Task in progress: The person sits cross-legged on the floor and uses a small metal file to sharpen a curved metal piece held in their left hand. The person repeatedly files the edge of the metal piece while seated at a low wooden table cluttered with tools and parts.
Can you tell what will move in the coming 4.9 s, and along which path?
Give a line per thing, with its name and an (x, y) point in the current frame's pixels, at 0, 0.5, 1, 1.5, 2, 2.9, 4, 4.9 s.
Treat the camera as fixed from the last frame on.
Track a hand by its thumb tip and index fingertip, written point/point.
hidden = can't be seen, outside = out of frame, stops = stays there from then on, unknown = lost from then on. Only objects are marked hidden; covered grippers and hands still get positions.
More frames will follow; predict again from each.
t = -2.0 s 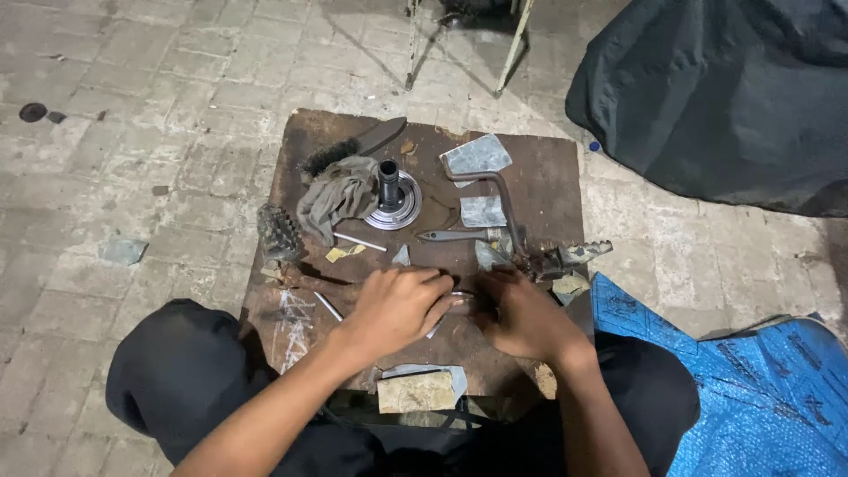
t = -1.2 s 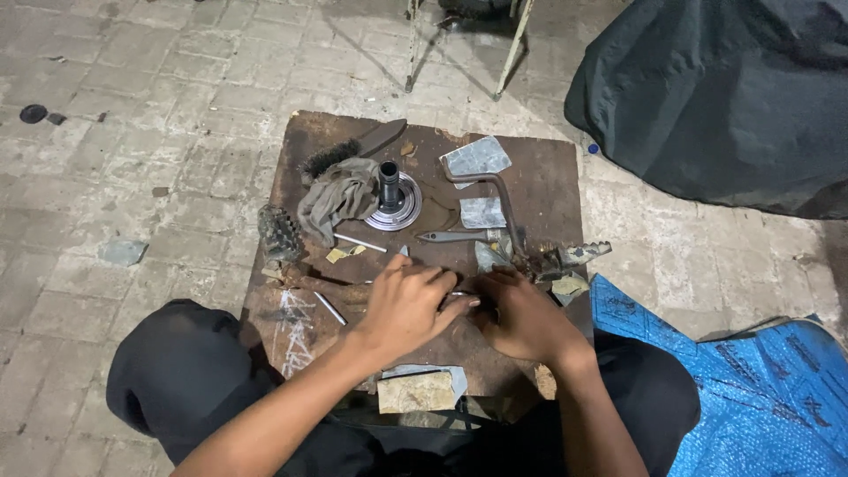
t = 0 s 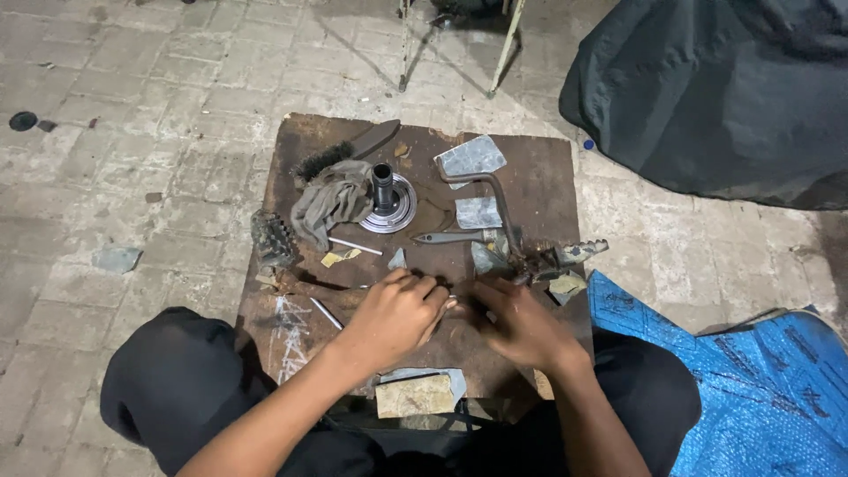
rusty curved metal footrest bar with toothed pegs: (449, 302) (449, 302) (448, 304) (438, 304) stops
left hand: (438, 301)/(435, 296) (445, 306)/(437, 301) (432, 314)/(434, 307) (407, 293)/(398, 284) (397, 296)/(397, 287) (397, 295)/(398, 281) (393, 299)/(401, 271) (392, 297)/(399, 279)
right hand: (471, 318)/(458, 302) (484, 319)/(454, 299) (487, 317)/(464, 301) (461, 310)/(461, 298) (439, 304)/(448, 281) (437, 303)/(444, 297) (453, 337)/(440, 307) (452, 330)/(443, 308)

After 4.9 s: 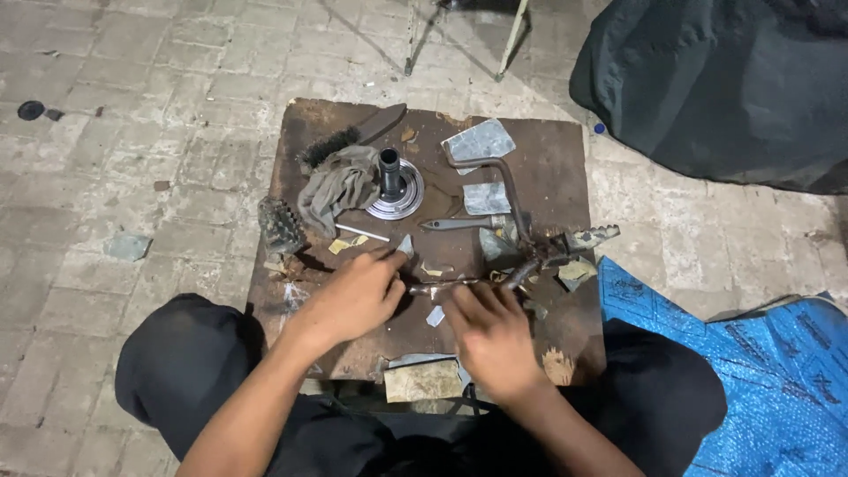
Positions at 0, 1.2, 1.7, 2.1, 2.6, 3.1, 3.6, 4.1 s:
right hand: (456, 316)/(447, 294) (483, 312)/(475, 293) (460, 316)/(443, 289) (461, 318)/(457, 296) (457, 317)/(445, 288) (464, 307)/(450, 287) (452, 306)/(443, 305) (467, 312)/(460, 305)

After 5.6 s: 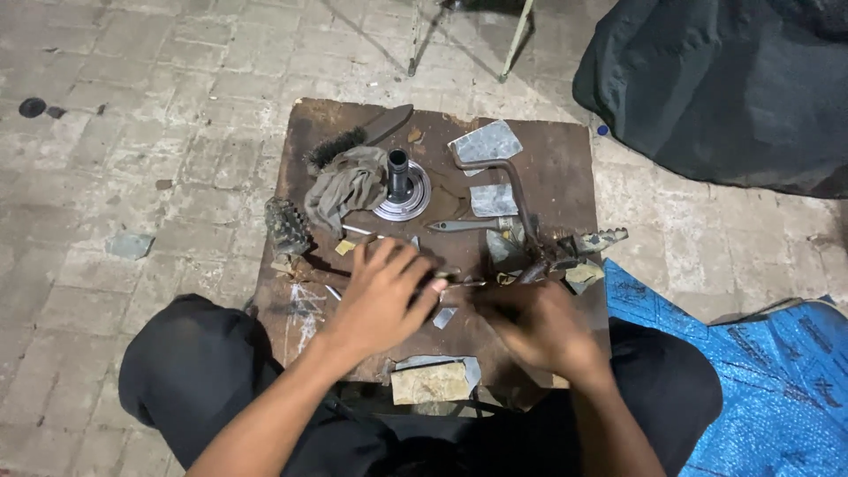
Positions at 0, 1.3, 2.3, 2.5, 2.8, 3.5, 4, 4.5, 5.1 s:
left hand: (439, 282)/(431, 269) (448, 305)/(435, 291) (449, 312)/(439, 293) (446, 311)/(439, 295) (445, 315)/(440, 296) (443, 310)/(436, 298) (410, 306)/(400, 262) (405, 302)/(411, 279) (408, 302)/(411, 275)
right hand: (480, 316)/(474, 313) (465, 302)/(468, 294) (463, 306)/(468, 295) (463, 309)/(469, 302) (459, 307)/(463, 304) (455, 306)/(462, 296) (450, 311)/(462, 297) (448, 311)/(458, 298) (464, 315)/(472, 286)

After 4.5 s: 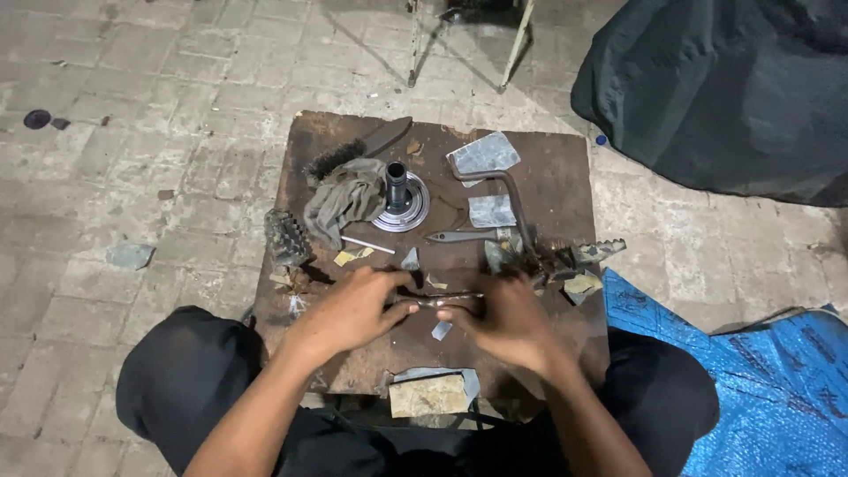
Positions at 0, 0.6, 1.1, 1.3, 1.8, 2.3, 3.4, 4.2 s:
left hand: (405, 310)/(412, 287) (409, 311)/(412, 283) (411, 310)/(408, 268) (410, 309)/(406, 267) (406, 308)/(401, 272) (407, 308)/(404, 282) (409, 309)/(407, 278) (411, 307)/(407, 274)
right hand: (448, 319)/(458, 306) (464, 323)/(473, 294) (474, 322)/(476, 294) (452, 322)/(453, 295) (445, 329)/(444, 296) (453, 322)/(452, 295) (458, 327)/(473, 299) (456, 320)/(467, 299)

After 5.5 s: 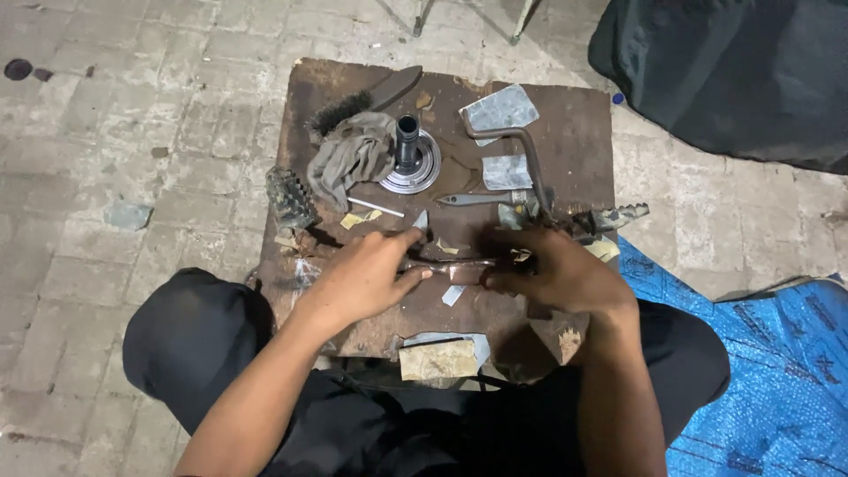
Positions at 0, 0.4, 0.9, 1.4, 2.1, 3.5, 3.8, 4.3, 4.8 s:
left hand: (417, 276)/(414, 236) (417, 278)/(414, 238) (419, 276)/(414, 238) (415, 277)/(412, 238) (466, 313)/(483, 267) (423, 271)/(415, 239) stops
right hand: (489, 286)/(483, 250) (489, 284)/(486, 249) (486, 287)/(485, 256) (482, 286)/(481, 253) (482, 288)/(479, 265) (488, 280)/(491, 257) (487, 274)/(487, 248) (487, 274)/(491, 261) (472, 278)/(474, 259)

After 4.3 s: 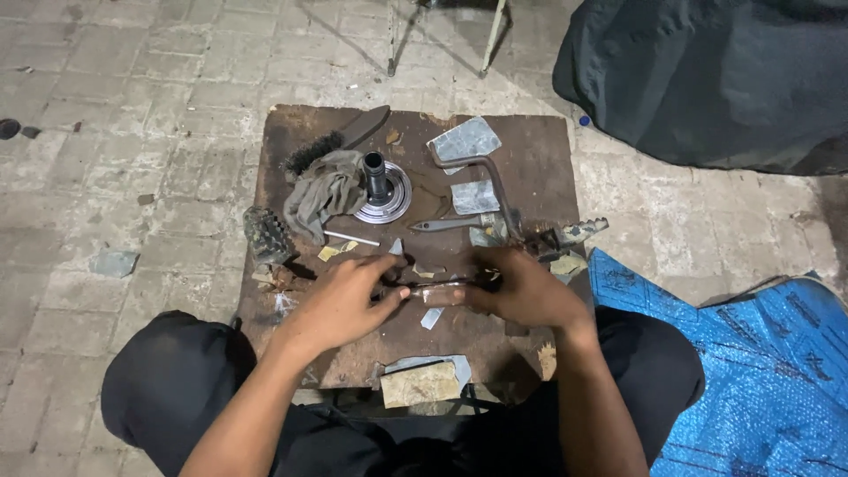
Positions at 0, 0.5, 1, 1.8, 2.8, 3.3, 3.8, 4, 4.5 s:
right hand: (461, 295)/(465, 282) (446, 300)/(448, 281) (446, 301)/(450, 276) (437, 302)/(441, 275) (473, 301)/(462, 268) (452, 307)/(451, 277) (436, 307)/(436, 286) (457, 301)/(450, 276) (466, 307)/(457, 273)

